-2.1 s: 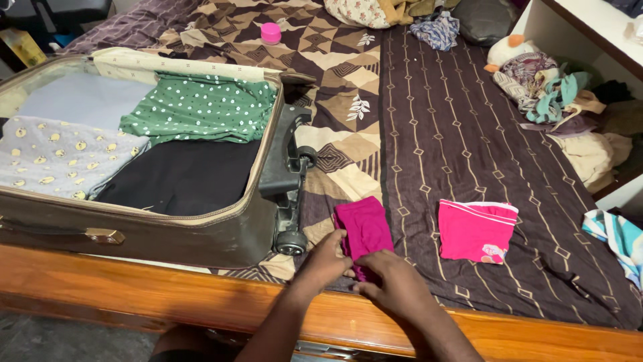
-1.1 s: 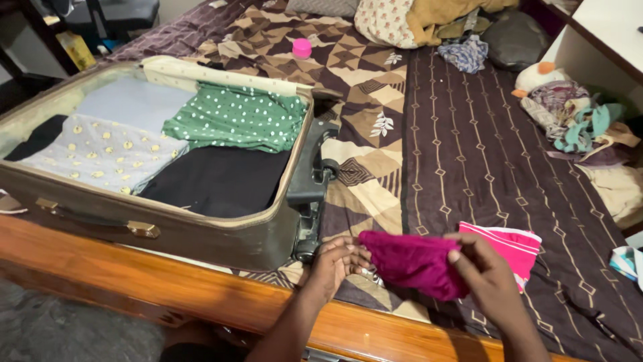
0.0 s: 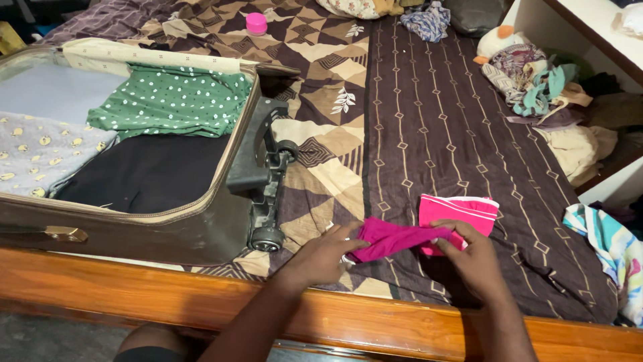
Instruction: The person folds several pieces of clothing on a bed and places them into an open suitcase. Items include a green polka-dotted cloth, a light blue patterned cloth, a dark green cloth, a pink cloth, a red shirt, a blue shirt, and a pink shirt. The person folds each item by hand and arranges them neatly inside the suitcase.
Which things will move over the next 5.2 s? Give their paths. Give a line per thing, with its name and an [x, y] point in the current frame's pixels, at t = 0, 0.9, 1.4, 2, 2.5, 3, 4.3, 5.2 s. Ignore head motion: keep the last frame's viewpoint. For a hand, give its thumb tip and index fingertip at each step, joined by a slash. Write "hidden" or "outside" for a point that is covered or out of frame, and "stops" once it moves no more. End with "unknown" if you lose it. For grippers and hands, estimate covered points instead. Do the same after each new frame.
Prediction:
magenta cloth: [397, 239] [382, 242] [377, 244] [342, 242] [336, 231] [351, 236] [23, 61] [81, 105]
left hand: [346, 265]/[363, 245] [359, 234]/[342, 210] [354, 234]/[346, 215] [317, 220]/[322, 221] [321, 221]/[318, 224] [344, 235]/[326, 218] [46, 92]/[32, 76] [83, 126]/[83, 128]
right hand: [436, 241]/[434, 227] [405, 240]/[407, 223] [394, 241]/[406, 214] [362, 223]/[367, 213] [340, 242]/[358, 212] [366, 241]/[368, 236] [164, 186]/[182, 184] [162, 179]/[180, 179]

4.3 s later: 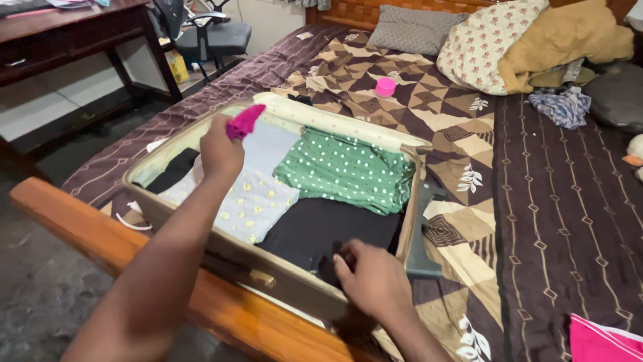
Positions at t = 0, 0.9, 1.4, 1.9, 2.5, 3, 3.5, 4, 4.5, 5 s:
magenta cloth: [243, 122] [256, 154] [249, 160] stops
pink garment with white trim: [608, 344] [608, 344] [608, 344] [599, 357] outside [522, 350] [529, 360] outside [536, 352] [528, 339]
left hand: [239, 140]/[234, 127] [246, 166]/[244, 166] [284, 183]/[271, 147] [494, 361]/[493, 336] outside/[520, 320] [484, 339]/[472, 329] outside/[497, 354] outside outside/[526, 354] [527, 344]/[504, 303]
right hand: [336, 257]/[345, 254] [335, 249]/[344, 249] [415, 299]/[424, 280] outside outside/[636, 348] [572, 355]/[564, 354] outside outside outside [573, 344]/[572, 333]

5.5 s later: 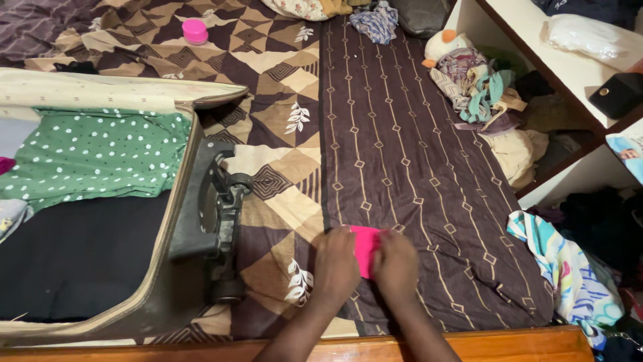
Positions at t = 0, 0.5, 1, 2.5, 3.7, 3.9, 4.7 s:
pink garment with white trim: [366, 250] [365, 248] [366, 244] [356, 278] [364, 278] [360, 270] outside
left hand: [350, 252]/[349, 230] [353, 258]/[350, 230] [357, 260]/[349, 226] [340, 250]/[331, 238] [317, 292]/[317, 281] [321, 295]/[319, 281] outside/[1, 173]
right hand: [381, 249]/[384, 231] [358, 251]/[378, 222] [359, 247]/[394, 224] [404, 287]/[413, 280] [377, 264]/[385, 271] [371, 256]/[377, 254] [108, 236]/[114, 215]

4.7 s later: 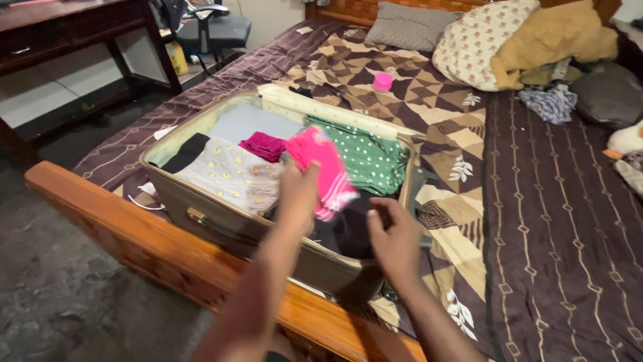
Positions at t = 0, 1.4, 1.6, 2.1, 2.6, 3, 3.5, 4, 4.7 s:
pink garment with white trim: [321, 171] [258, 128] stops
left hand: [317, 165]/[315, 157] [286, 147]/[269, 123] [313, 167]/[299, 145] [420, 252]/[395, 222] outside/[528, 328] outside/[527, 327] stops
right hand: [374, 214]/[376, 202] [329, 219]/[336, 223] [326, 220]/[334, 225] outside outside outside outside outside outside

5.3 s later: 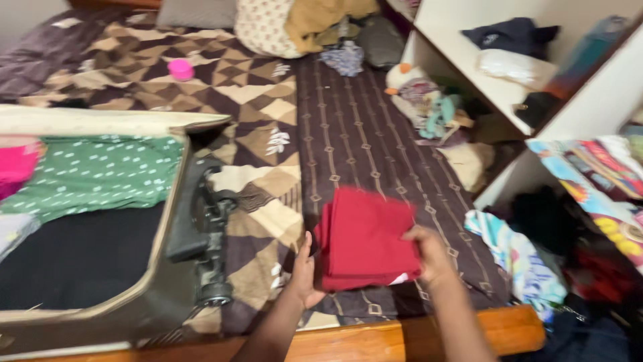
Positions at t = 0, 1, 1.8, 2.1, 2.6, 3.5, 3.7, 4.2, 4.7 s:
red FILA shirt: [367, 239] [306, 246] [312, 266] [305, 239] [31, 158] outside outside hidden hidden
left hand: [309, 238]/[339, 243] [326, 253]/[335, 235] [285, 275]/[282, 256] [281, 253]/[282, 223] [4, 173]/[25, 139] [38, 170]/[10, 139] [38, 164]/[12, 136] [332, 221]/[332, 205] [464, 286]/[462, 281]
right hand: [411, 238]/[402, 230] [316, 225]/[310, 225] [338, 274]/[339, 238] [342, 246]/[337, 208] [113, 164]/[116, 122] [55, 168]/[74, 145] [201, 215]/[205, 185] [599, 265]/[624, 253] outside

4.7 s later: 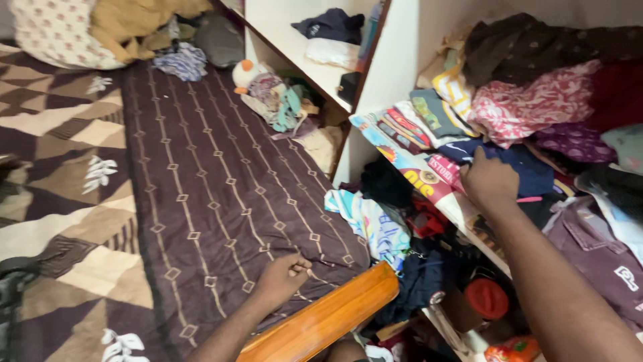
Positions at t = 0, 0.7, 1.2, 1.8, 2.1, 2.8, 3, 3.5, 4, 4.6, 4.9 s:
navy Nike shirt: [504, 166] [399, 225] [230, 287] [162, 309] [175, 307] outside outside outside outside outside hidden
left hand: [310, 272]/[310, 266] [352, 226]/[396, 218] [196, 258]/[241, 241] [128, 331]/[116, 299] [150, 340]/[147, 298] outside outside outside outside outside [273, 237]/[267, 221]
right hand: [468, 168]/[482, 160] [373, 245]/[387, 227] [267, 253]/[271, 246] [211, 287]/[217, 253] [218, 292]/[216, 259] outside outside outside outside [330, 215]/[334, 199] [458, 186]/[474, 164]

